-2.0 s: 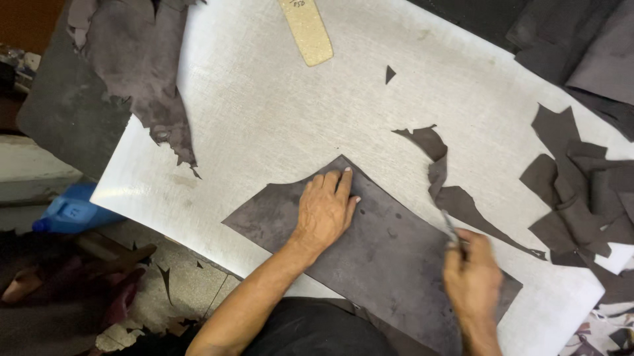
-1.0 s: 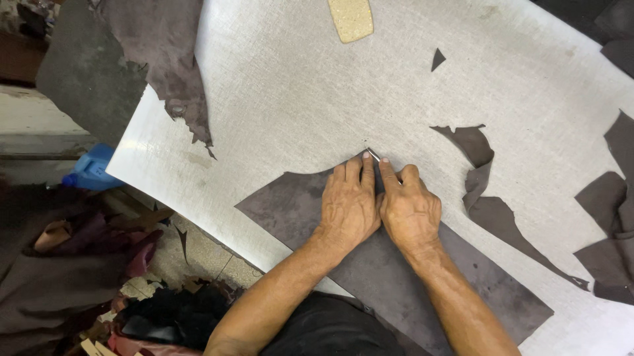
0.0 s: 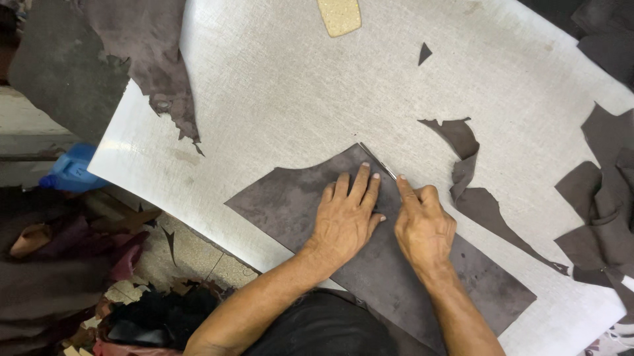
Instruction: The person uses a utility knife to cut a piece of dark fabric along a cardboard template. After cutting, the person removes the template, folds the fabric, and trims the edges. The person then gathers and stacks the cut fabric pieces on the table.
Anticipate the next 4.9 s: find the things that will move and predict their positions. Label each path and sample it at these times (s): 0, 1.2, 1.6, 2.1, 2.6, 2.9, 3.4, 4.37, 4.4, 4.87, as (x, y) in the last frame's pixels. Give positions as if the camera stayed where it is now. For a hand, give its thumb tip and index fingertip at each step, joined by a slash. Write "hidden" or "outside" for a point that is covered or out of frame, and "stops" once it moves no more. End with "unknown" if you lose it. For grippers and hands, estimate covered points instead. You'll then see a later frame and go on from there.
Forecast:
metal utility knife: (396, 178) (406, 193) (400, 187) (427, 186) (434, 150) (388, 163) (374, 159) outside stops
large dark cut fabric panel: (382, 245) (382, 245) (382, 245) (382, 245) (382, 245) (382, 245) (382, 245) (402, 262) (403, 264) (376, 260)
thin curved fabric sliver: hidden hidden (370, 156) (370, 156) (400, 140) (408, 146) stops
left hand: (381, 218)/(375, 175) (389, 230)/(389, 186) (387, 230)/(387, 183) (391, 230)/(385, 180) (394, 228)/(375, 171) (380, 218)/(364, 162) (373, 209)/(364, 159) (273, 201)/(255, 178) (274, 203)/(256, 180) (265, 217)/(257, 199)
right hand: (408, 203)/(401, 180) (420, 213)/(411, 193) (418, 215)/(407, 188) (439, 208)/(428, 189) (442, 176)/(442, 153) (403, 185)/(395, 163) (390, 185)/(380, 161) (522, 342)/(536, 348) (515, 339)/(527, 346) (470, 314)/(495, 304)

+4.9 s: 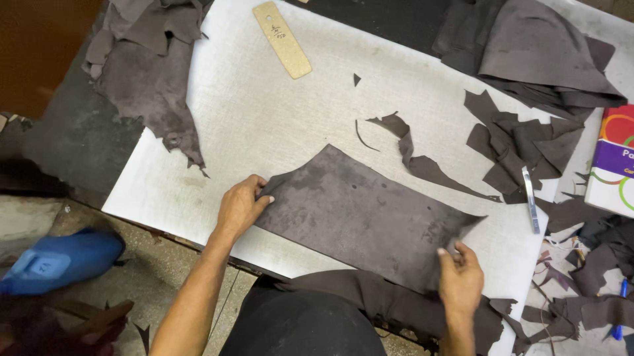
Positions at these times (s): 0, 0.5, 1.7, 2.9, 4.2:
large dark cut fabric panel: (362, 213) (315, 196) (401, 113) (404, 105) (562, 48)
left hand: (272, 199)/(264, 187) (276, 185)/(269, 179) (353, 117)/(354, 114) (358, 110)/(358, 105) (492, 95)/(492, 90)
right hand: (441, 250)/(456, 242) (352, 209)/(372, 194) (486, 47)/(506, 45) (539, 52)/(541, 47) (493, 218)/(497, 222)

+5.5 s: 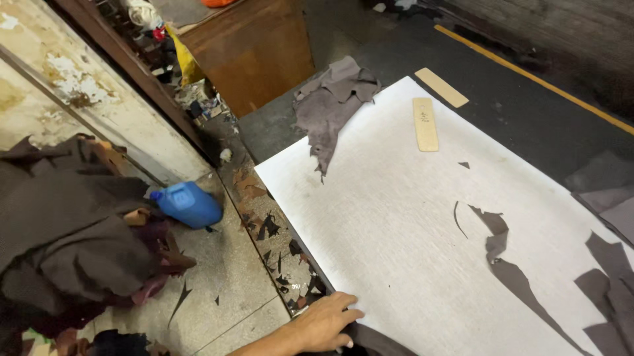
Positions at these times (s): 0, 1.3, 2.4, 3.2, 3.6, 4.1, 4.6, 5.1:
metal utility knife: hidden (578, 335) (460, 320) stops
large crumpled grey hide: (69, 218) (199, 141) (301, 119) stops
dark rectangular fabric strip: hidden hidden hidden (397, 260) (393, 266) (433, 293) (366, 273) (370, 203)
dark fabric strip with notched end: hidden hidden hidden (385, 230) (385, 230) (384, 238) (383, 260) (383, 260)
left hand: (348, 342)/(360, 313) (229, 119)/(232, 126) (449, 262)/(453, 278) (332, 204)/(335, 197) (374, 279)/(367, 261) (358, 231)/(353, 217) (358, 291)/(384, 269) (344, 183)/(344, 177)
right hand: (457, 339)/(466, 340) outside/(585, 355) (459, 291)/(452, 286) (396, 284)/(398, 270) (405, 267)/(414, 265) (458, 301)/(471, 299) (378, 284)/(375, 276) (505, 269)/(528, 263)

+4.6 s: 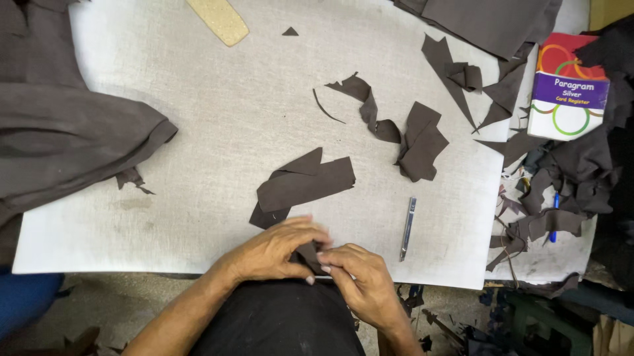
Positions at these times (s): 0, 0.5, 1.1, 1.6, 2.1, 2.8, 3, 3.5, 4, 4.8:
dark rectangular fabric strip: (311, 257) (266, 148) (275, 148) stops
dark rectangular fabric strip: (424, 153) (424, 150) (339, 178) (285, 185) (321, 224) (326, 238) stops
dark rectangular fabric strip: (419, 124) (419, 124) (419, 124) (419, 124) (419, 124) (396, 207) (324, 293) (336, 263) (332, 264) (270, 117)
left hand: (313, 282)/(327, 240) (218, 149)/(213, 137) (265, 189)/(274, 183) (245, 190)/(242, 173) (269, 232)/(277, 229) (291, 255)/(302, 235) (313, 307)/(318, 288) (279, 250)/(281, 243) (279, 255)/(279, 252) (218, 131)/(212, 131)
right hand: (330, 267)/(323, 259) (430, 142)/(449, 124) (330, 191)/(333, 187) (308, 191)/(324, 177) (378, 211)/(372, 212) (380, 230)/(371, 224) (337, 303)/(325, 295) (379, 250)/(374, 244) (371, 252)/(372, 243) (314, 113)/(321, 112)

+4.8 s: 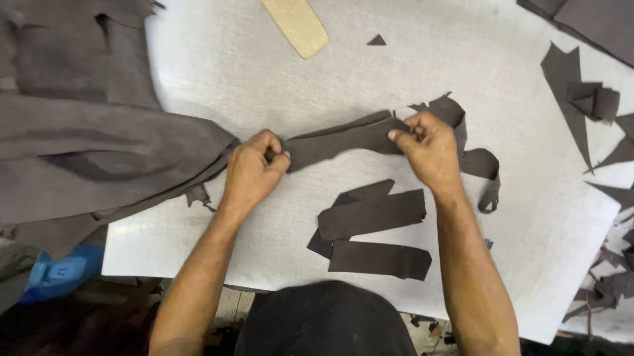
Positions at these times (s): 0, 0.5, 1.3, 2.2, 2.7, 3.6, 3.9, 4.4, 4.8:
dark fabric strip with notched end: (373, 215) (369, 209) (388, 239) (389, 281) (303, 182) (279, 181) (279, 181) (292, 167) (353, 220)
dark narrow fabric strip: (352, 198) (352, 198) (322, 156) (362, 197) (362, 197) (371, 255) (350, 218) (332, 205) (349, 201)
dark rectangular fabric strip: (379, 260) (379, 260) (379, 260) (384, 287) (304, 185) (281, 183) (281, 183) (294, 171) (352, 223)
dark rectangular fabric strip: (342, 141) (372, 76) stops
left hand: (284, 149)/(278, 150) (336, 200)/(330, 189) (302, 139)/(312, 139) (365, 281)/(363, 272) (261, 191)/(251, 194) (347, 273)/(353, 250) (303, 235)/(296, 230) (302, 144)/(286, 129) (328, 212)/(340, 174)
right hand: (391, 133)/(400, 131) (406, 202)/(416, 199) (424, 266)/(436, 262) (431, 284)/(432, 272) (379, 170)/(391, 148) (387, 255)/(381, 235) (396, 210)/(404, 192) (382, 196)/(386, 184) (374, 204)/(369, 192)

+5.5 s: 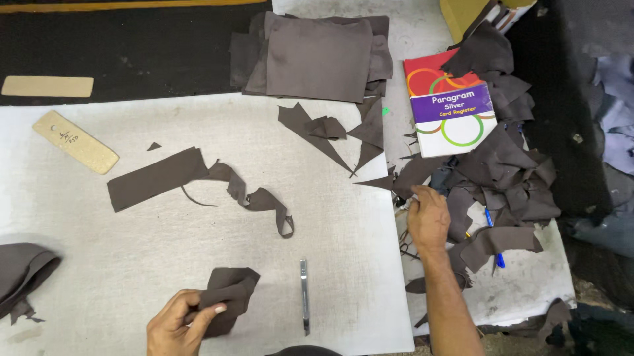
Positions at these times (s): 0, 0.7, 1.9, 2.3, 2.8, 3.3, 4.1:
dark fabric strip with notched end: (228, 297) (314, 243) (307, 259) (279, 265) (293, 263) (310, 284) (370, 313)
dark narrow fabric strip: (230, 302) (318, 253) (313, 269) (285, 279) (297, 282) (300, 295) (355, 316)
dark rectangular fabric strip: (228, 299) (314, 245) (307, 261) (280, 267) (293, 265) (309, 287) (369, 315)
small folded dark fabric piece: (325, 129) (325, 129) (325, 129) (325, 129) (311, 162) (311, 276) (359, 298)
jagged dark fabric scrap: (416, 175) (374, 206) (315, 234) (284, 245) (301, 259) (310, 280) (365, 291)
left hand: (218, 303)/(211, 301) (308, 247)/(315, 235) (303, 271)/(317, 263) (272, 271)/(286, 261) (287, 282)/(273, 251) (303, 294)/(304, 281) (363, 313)/(371, 306)
right hand: (411, 201)/(410, 188) (389, 205)/(389, 188) (313, 233)/(312, 215) (308, 186)/(307, 174) (318, 191)/(310, 191) (396, 254)/(392, 251) (479, 267)/(476, 255)

